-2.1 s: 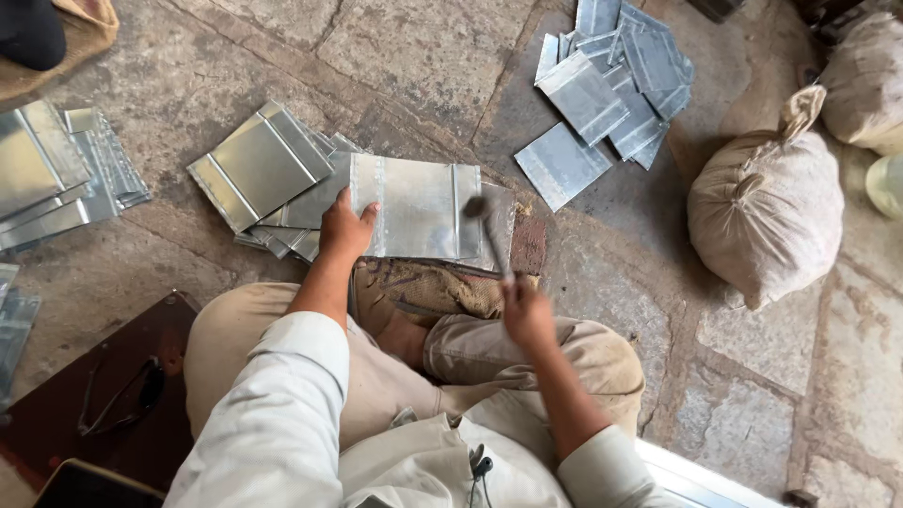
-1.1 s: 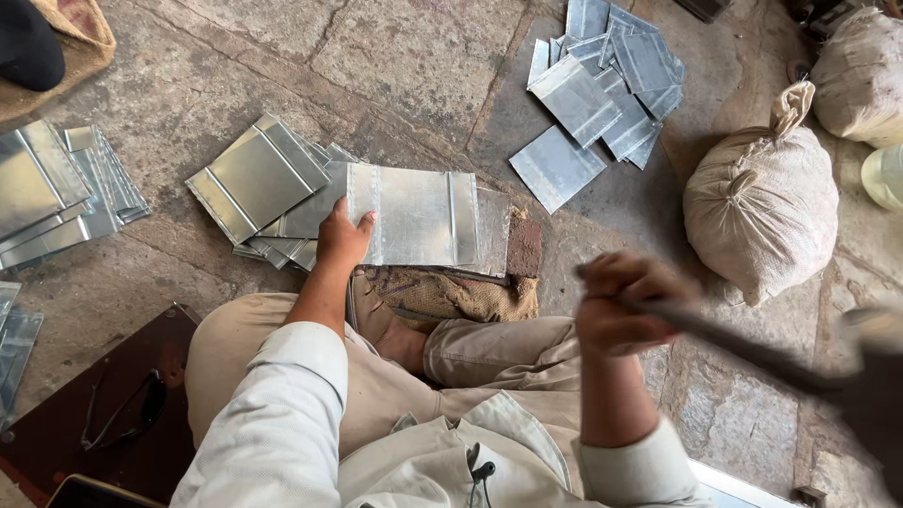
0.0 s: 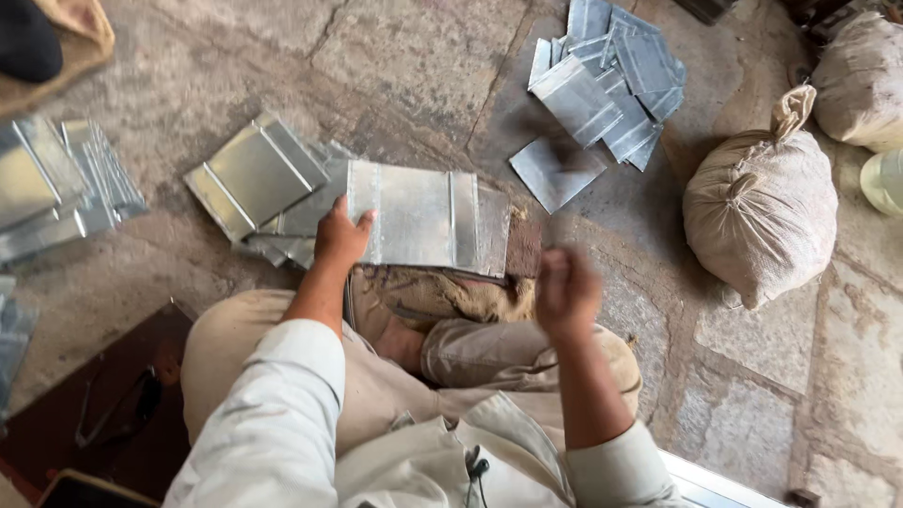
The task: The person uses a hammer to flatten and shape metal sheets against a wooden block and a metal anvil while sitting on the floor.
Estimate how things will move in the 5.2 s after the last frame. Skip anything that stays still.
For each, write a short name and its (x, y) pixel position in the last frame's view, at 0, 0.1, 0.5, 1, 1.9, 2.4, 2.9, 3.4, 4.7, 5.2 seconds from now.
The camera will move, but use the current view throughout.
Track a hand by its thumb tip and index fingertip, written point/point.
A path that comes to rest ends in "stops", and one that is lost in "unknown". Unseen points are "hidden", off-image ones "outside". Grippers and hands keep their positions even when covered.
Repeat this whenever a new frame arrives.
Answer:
metal hammer: (557, 205) (719, 231) (490, 231) (515, 250) (529, 190) (481, 233) (692, 261) (690, 166) (605, 130) (487, 215)
right hand: (549, 254)/(544, 260) (611, 269)/(599, 250) (500, 281)/(505, 292) (510, 285)/(505, 282) (527, 264)/(524, 271) (488, 288)/(495, 289) (613, 264)/(598, 233) (666, 228)/(629, 233) (601, 202)/(573, 208) (501, 243)/(496, 265)

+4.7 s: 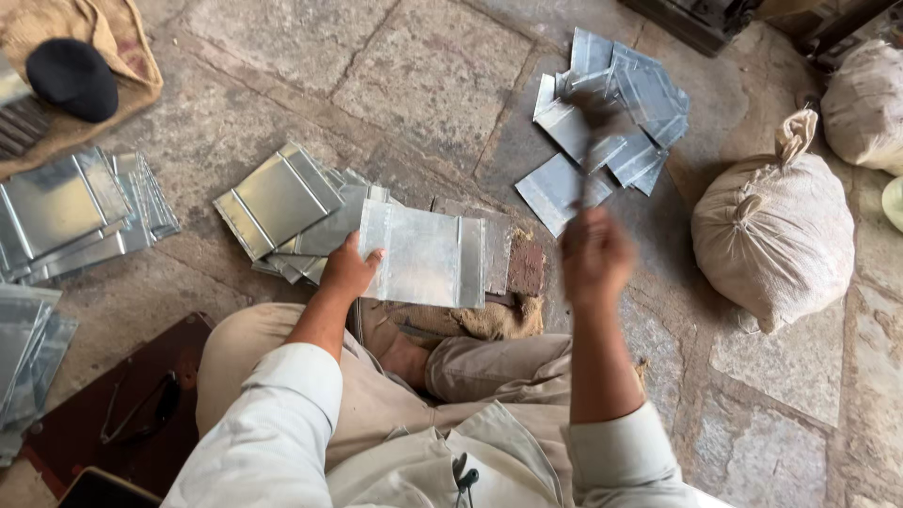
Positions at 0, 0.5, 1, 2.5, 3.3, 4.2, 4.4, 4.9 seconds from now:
metal hammer: (588, 155) (491, 241) (536, 258) (489, 241) (570, 173) (766, 163) (537, 237) (670, 160)
right hand: (589, 220)/(566, 228) (505, 267)/(502, 288) (523, 271)/(515, 283) (498, 275)/(497, 282) (567, 232)/(553, 237) (667, 227)/(666, 195) (526, 257)/(520, 258) (617, 229)/(610, 198)

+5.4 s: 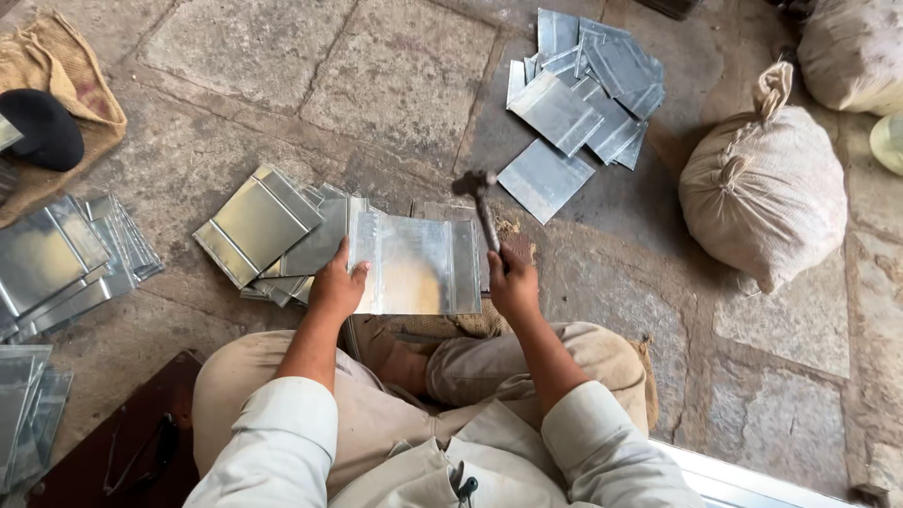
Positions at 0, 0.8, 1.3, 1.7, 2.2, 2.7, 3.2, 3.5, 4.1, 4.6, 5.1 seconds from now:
metal hammer: (484, 216) (492, 244) (500, 231) (528, 188) (519, 215) (512, 220) (506, 223) (479, 250) (483, 233) (489, 231) (494, 250)
ridged rectangular metal sheet: (416, 264) (398, 246) (395, 243) (394, 240) (392, 241) (389, 242) (389, 238) (385, 244) (384, 232) stops
left hand: (366, 260)/(342, 231) (347, 247)/(350, 223) (344, 245)/(347, 221) (342, 243)/(343, 218) (341, 242)/(343, 219) (338, 241)/(339, 219) stops
right hand: (492, 253)/(496, 249) (498, 270)/(497, 276) (503, 268)/(502, 264) (530, 245)/(530, 235) (523, 265)/(522, 256) (517, 265)/(521, 255) (513, 271)/(513, 268) (490, 276)/(496, 277) (500, 278)/(507, 271) (504, 274)/(505, 270) (503, 289)/(509, 281)

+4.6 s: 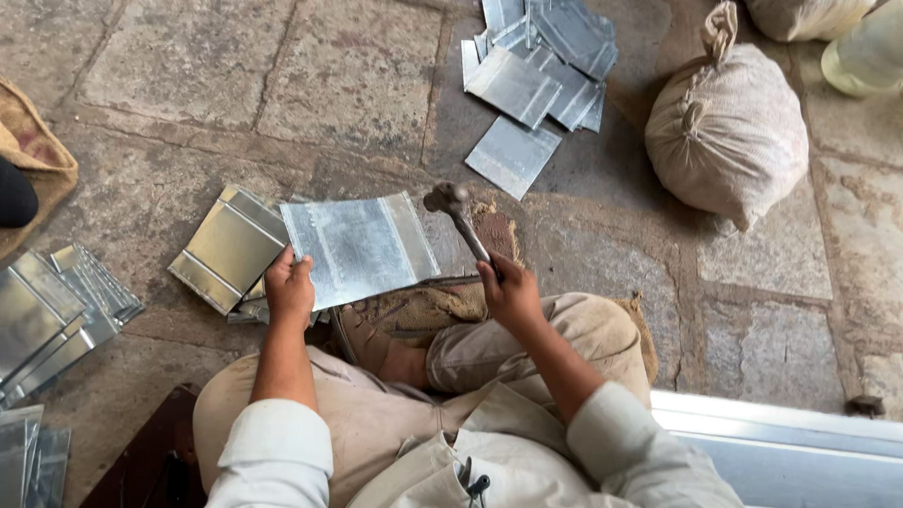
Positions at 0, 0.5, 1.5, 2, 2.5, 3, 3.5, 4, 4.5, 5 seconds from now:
metal hammer: (464, 229) (471, 247) (480, 266) (512, 274) (520, 254) (506, 242) (722, 300) (646, 198) (513, 231) (463, 289)
ridged rectangular metal sheet: (361, 250) (366, 250) (365, 251) (404, 238) (408, 258) (408, 261) (388, 250) stops
left hand: (310, 257)/(308, 237) (313, 257)/(312, 235) (320, 264)/(306, 259) (345, 267)/(339, 258) (335, 281)/(329, 260) (363, 262)/(349, 278) (361, 258)/(333, 280) (359, 259)/(323, 273) (360, 258)/(319, 267) (358, 259)/(316, 267)
right hand: (485, 269)/(486, 264) (487, 284)/(491, 275) (492, 289)/(485, 301) (510, 277)/(507, 289) (501, 287)/(506, 283) (514, 294)/(518, 285) (577, 281)/(601, 266) (569, 254)/(576, 262) (518, 287)/(516, 290) (484, 323)/(489, 320)

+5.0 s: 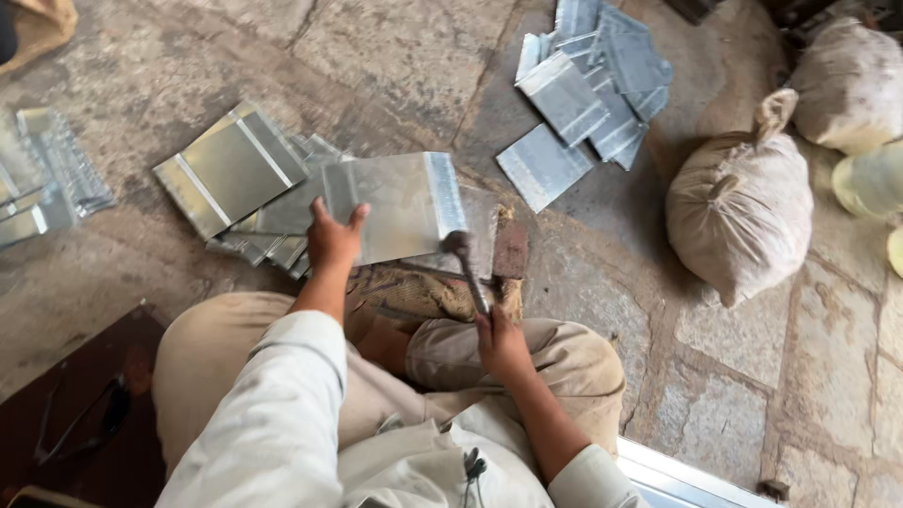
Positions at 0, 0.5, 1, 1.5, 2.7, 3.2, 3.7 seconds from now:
metal hammer: (468, 272) (733, 405) (783, 275) (553, 221) (473, 268) (837, 375) (663, 203)
ridged rectangular metal sheet: (395, 209) (398, 211) (400, 214) (406, 219) (407, 222) stops
left hand: (368, 206)/(316, 198) (369, 209)/(320, 199) (375, 212)/(324, 199) (375, 211)/(326, 199) (381, 214)/(334, 197) (383, 216)/(334, 204) (390, 220)/(337, 202)
right hand: (480, 313)/(484, 311) (599, 342)/(590, 326) (667, 307)/(642, 302) (548, 280)/(540, 285) (503, 295)/(503, 299) (687, 337)/(671, 300) (631, 268)/(618, 266)

